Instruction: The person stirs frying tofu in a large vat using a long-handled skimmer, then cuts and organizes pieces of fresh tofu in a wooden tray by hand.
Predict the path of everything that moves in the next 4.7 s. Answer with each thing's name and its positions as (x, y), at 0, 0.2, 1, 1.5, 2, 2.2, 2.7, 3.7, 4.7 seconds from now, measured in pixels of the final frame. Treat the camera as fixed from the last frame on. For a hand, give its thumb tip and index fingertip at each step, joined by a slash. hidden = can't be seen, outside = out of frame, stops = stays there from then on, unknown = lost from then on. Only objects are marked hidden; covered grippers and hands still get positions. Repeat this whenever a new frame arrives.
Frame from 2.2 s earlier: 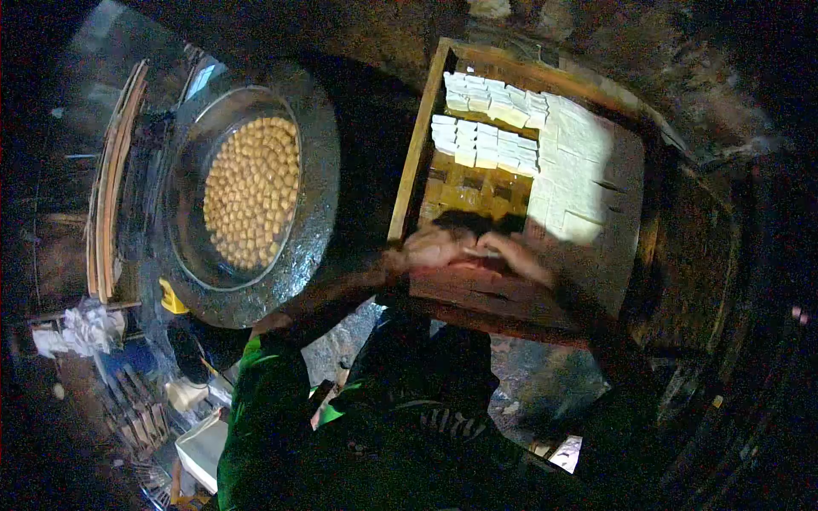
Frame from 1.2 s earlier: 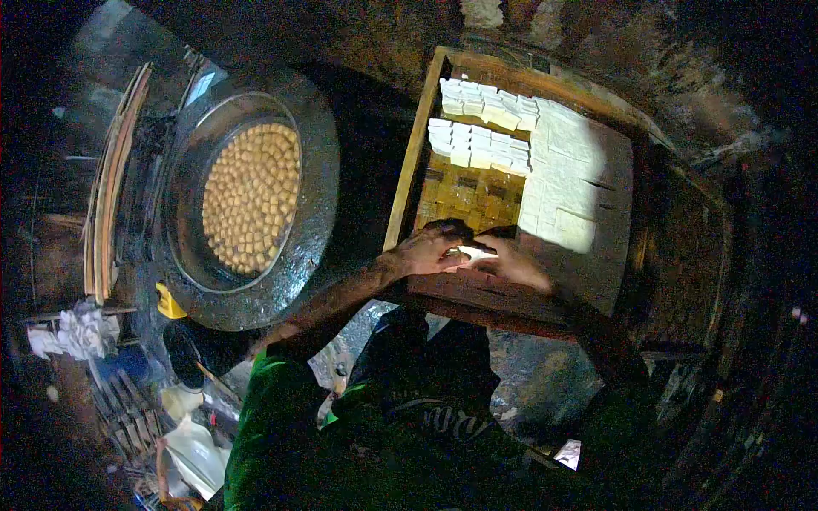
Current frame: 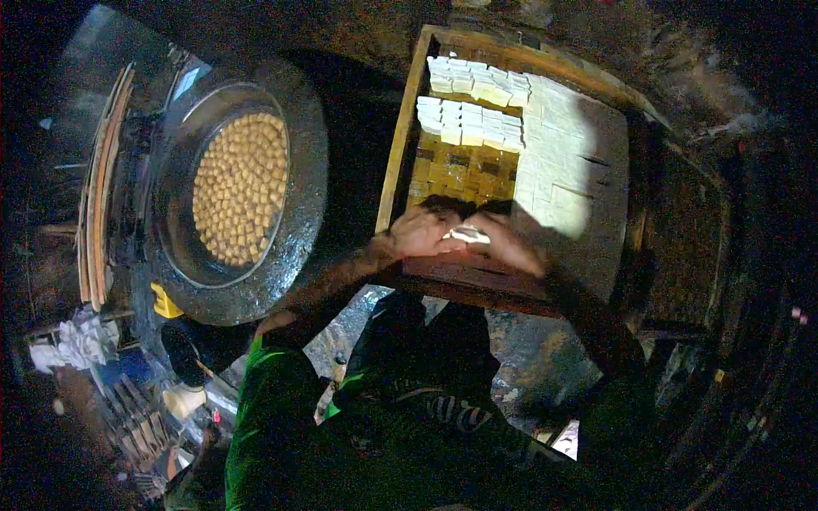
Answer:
stack of white tofu pieces: (465, 238) (466, 250) (455, 254) (451, 266) (456, 269) (456, 270) (464, 224) (468, 205) (465, 205)
left hand: (463, 250)/(453, 224) (458, 253)/(453, 231) (443, 253)/(457, 219) (449, 278)/(445, 240) (446, 288)/(453, 248) (437, 270)/(447, 249) (453, 236)/(461, 201) (460, 224)/(456, 190) (434, 229)/(443, 194)
right hand: (467, 241)/(466, 226) (471, 251)/(465, 241) (471, 260)/(456, 232) (458, 280)/(460, 251) (467, 283)/(464, 258) (472, 276)/(469, 254) (482, 225)/(470, 205) (470, 225)/(470, 191) (449, 259)/(440, 231)

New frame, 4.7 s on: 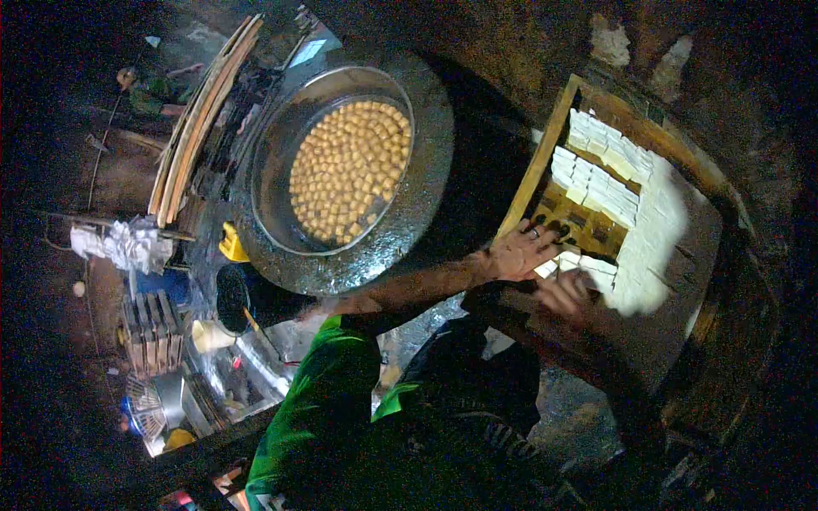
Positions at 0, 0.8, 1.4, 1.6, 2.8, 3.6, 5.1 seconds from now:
left hand: (537, 278)/(556, 248) (524, 271)/(544, 254) (515, 277)/(526, 264) (516, 280)/(527, 270) (552, 331)/(555, 329) (550, 314)/(554, 308) (580, 289)/(588, 252)
right hand: (544, 311)/(545, 283) (526, 301)/(527, 280) (541, 298)/(541, 281) (541, 300)/(540, 285) (549, 343)/(553, 330) (561, 328)/(561, 313) (604, 276)/(603, 255)

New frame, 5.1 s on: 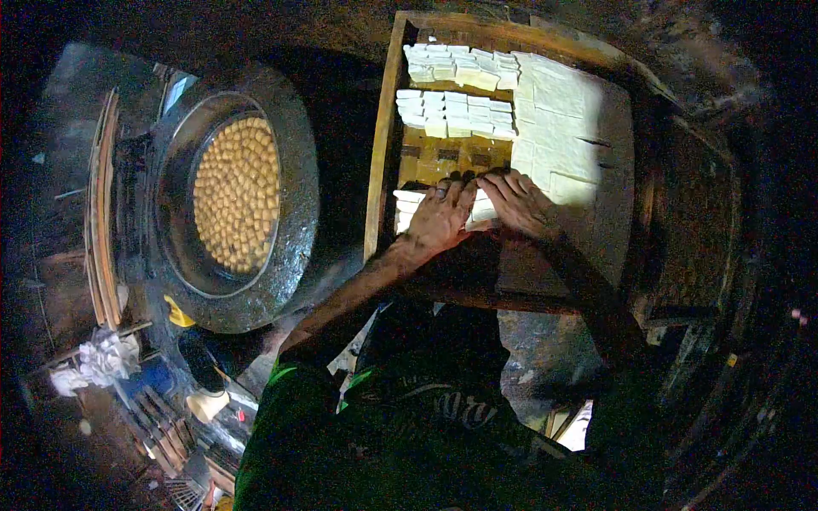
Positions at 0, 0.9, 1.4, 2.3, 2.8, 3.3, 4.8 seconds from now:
stack of white tofu pieces: (460, 211) (449, 218) (450, 221) (453, 217) (453, 204) (451, 161) (457, 164)
left hand: (477, 225)/(469, 184) (423, 230)/(434, 192) (432, 236)/(441, 191) (438, 227)/(447, 190) (438, 220)/(447, 178) (432, 185)/(447, 136) (452, 192)/(452, 158)
right hand: (499, 201)/(487, 180) (453, 242)/(461, 194) (459, 229)/(459, 192) (475, 239)/(469, 196) (465, 218)/(459, 193) (472, 176)/(471, 135) (465, 179)/(469, 143)

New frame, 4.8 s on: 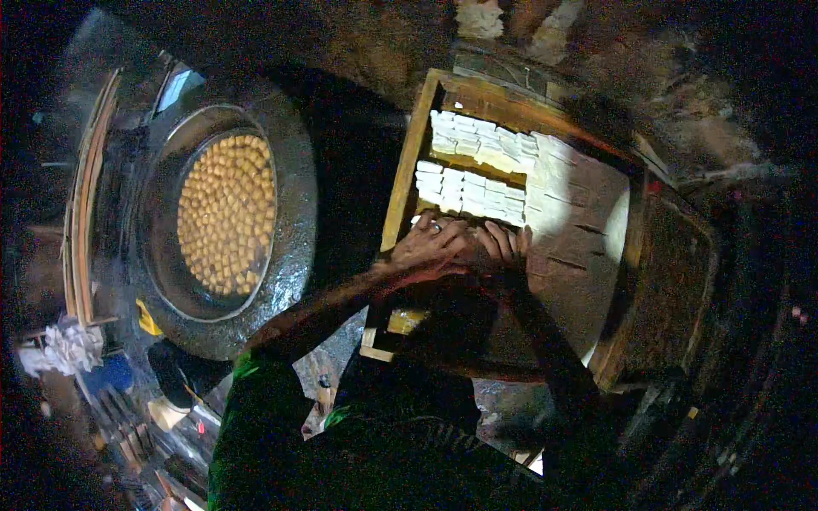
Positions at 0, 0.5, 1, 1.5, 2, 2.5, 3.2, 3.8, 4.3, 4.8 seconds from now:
stack of white tofu pieces: (467, 248) (502, 246) stops
stack of white tofu pieces: hidden hidden (564, 153) (566, 156) (558, 157) (563, 169) (563, 172) (569, 175) (562, 189) (563, 200)
left hand: (459, 276)/(464, 244) (534, 197)/(524, 185) (544, 148)/(554, 136) (559, 147)/(551, 145) (537, 139)/(543, 130) (552, 170)/(566, 150) (559, 175)/(563, 164) (559, 183)/(566, 166) (546, 198)/(557, 177) (545, 212)/(565, 180)
right hand: (471, 263)/(482, 231) (566, 220)/(569, 201) (575, 167)/(577, 149) (581, 164)/(572, 145) (578, 167)/(572, 152) (574, 186)/(567, 162) (569, 184)/(564, 165) (572, 189)/(565, 167) (568, 204)/(564, 185) (569, 217)/(567, 188)

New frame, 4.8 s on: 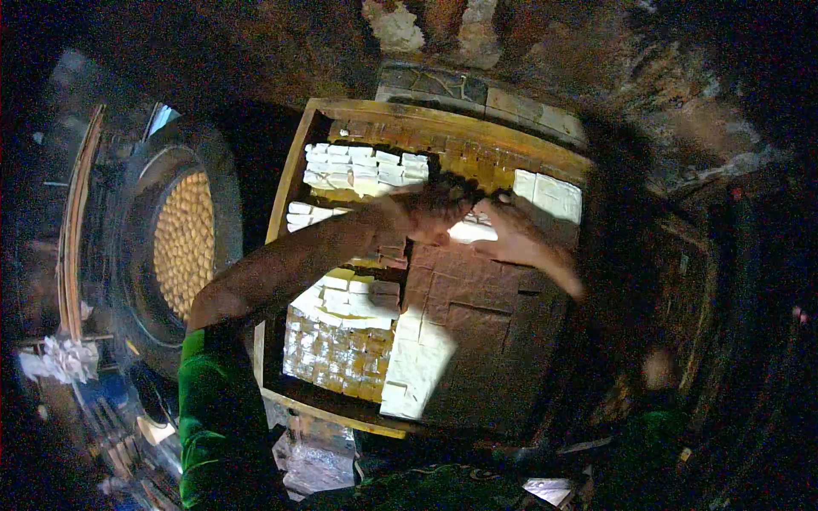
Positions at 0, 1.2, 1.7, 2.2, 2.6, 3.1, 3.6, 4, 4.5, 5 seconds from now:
stack of white tofu pieces: (469, 229) (468, 247) (469, 250) (466, 264) (468, 264) (461, 266) (462, 263) (471, 263) (477, 253) (375, 388)
left hand: (446, 247)/(474, 203) (456, 269)/(465, 222) (461, 271)/(473, 213) (454, 280)/(464, 236) (463, 277)/(478, 237) (470, 273)/(469, 234) (447, 276)/(469, 231) (462, 274)/(473, 234) (480, 288)/(481, 237) (353, 413)/(365, 368)
right hand: (474, 252)/(474, 213) (469, 273)/(468, 230) (467, 276)/(471, 227) (485, 264)/(481, 241) (486, 268)/(483, 243) (442, 282)/(464, 243) (453, 285)/(476, 230) (480, 284)/(485, 239) (488, 290)/(489, 264) (385, 415)/(378, 375)

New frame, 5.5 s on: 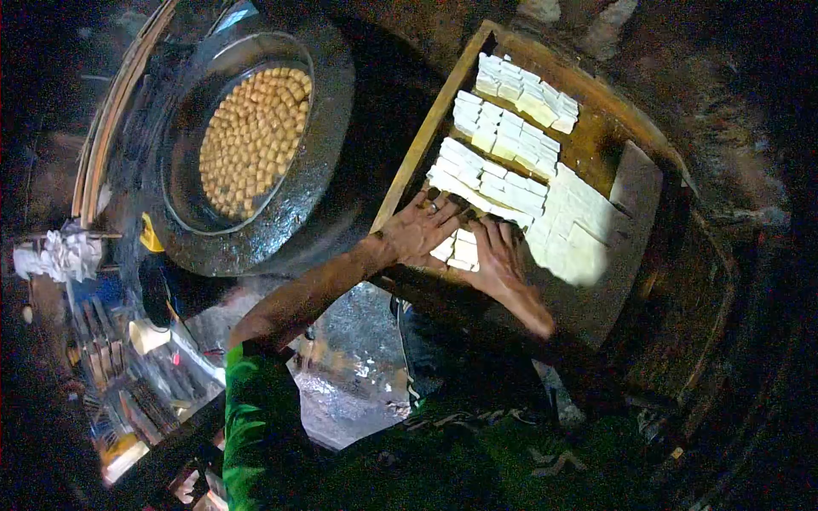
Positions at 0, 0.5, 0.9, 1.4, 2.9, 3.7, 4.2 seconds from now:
stack of white tofu pieces: (456, 248) (465, 247) (460, 248) (433, 235) (479, 250) stops
left hand: (447, 263)/(459, 216) (459, 260)/(476, 226) (453, 266)/(474, 221) (409, 239)/(433, 204) (578, 181)/(585, 177) (576, 203)/(585, 194) (579, 191)/(590, 186)
right hand: (461, 267)/(473, 225) (475, 269)/(489, 229) (467, 271)/(487, 224) (434, 253)/(449, 212) (594, 210)/(592, 196) (597, 220)/(592, 201) (588, 231)/(584, 202)

